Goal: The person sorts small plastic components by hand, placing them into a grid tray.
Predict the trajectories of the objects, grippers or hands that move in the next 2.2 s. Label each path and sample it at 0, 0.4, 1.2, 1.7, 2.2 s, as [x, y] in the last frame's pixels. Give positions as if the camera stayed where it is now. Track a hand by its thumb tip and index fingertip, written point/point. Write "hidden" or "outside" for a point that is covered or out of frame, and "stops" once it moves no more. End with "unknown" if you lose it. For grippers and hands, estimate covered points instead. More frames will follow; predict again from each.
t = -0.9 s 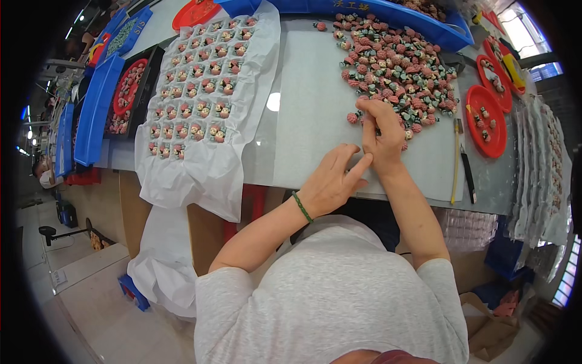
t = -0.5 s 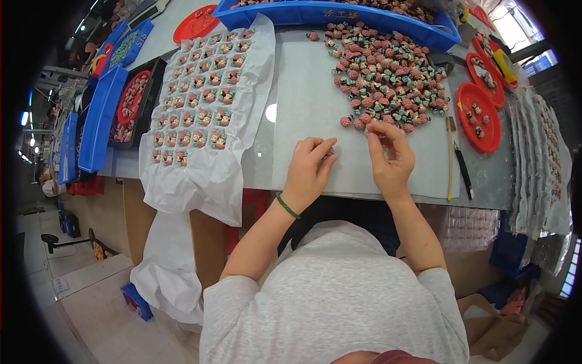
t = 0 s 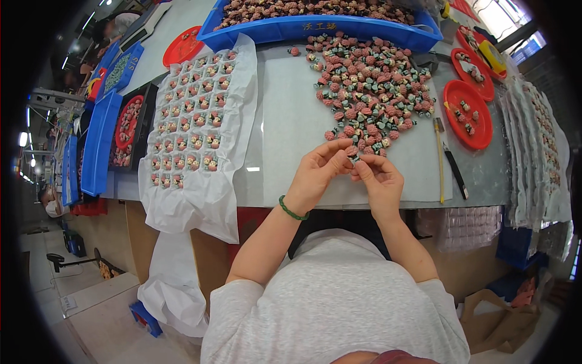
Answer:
small pink and green figurine: [353, 154] [348, 160] [338, 156] [328, 153] [318, 150]
small pink and green figurine: [331, 135] [331, 135] [331, 135] [330, 141] [340, 152]
left hand: [347, 155]/[352, 145] [341, 149]/[347, 149] [330, 148]/[339, 138] [310, 140]/[318, 132] [334, 146]/[338, 141]
right hand: [358, 166]/[359, 157] [361, 161]/[355, 157] [347, 165]/[352, 150] [329, 139]/[331, 117] [348, 160]/[348, 149]

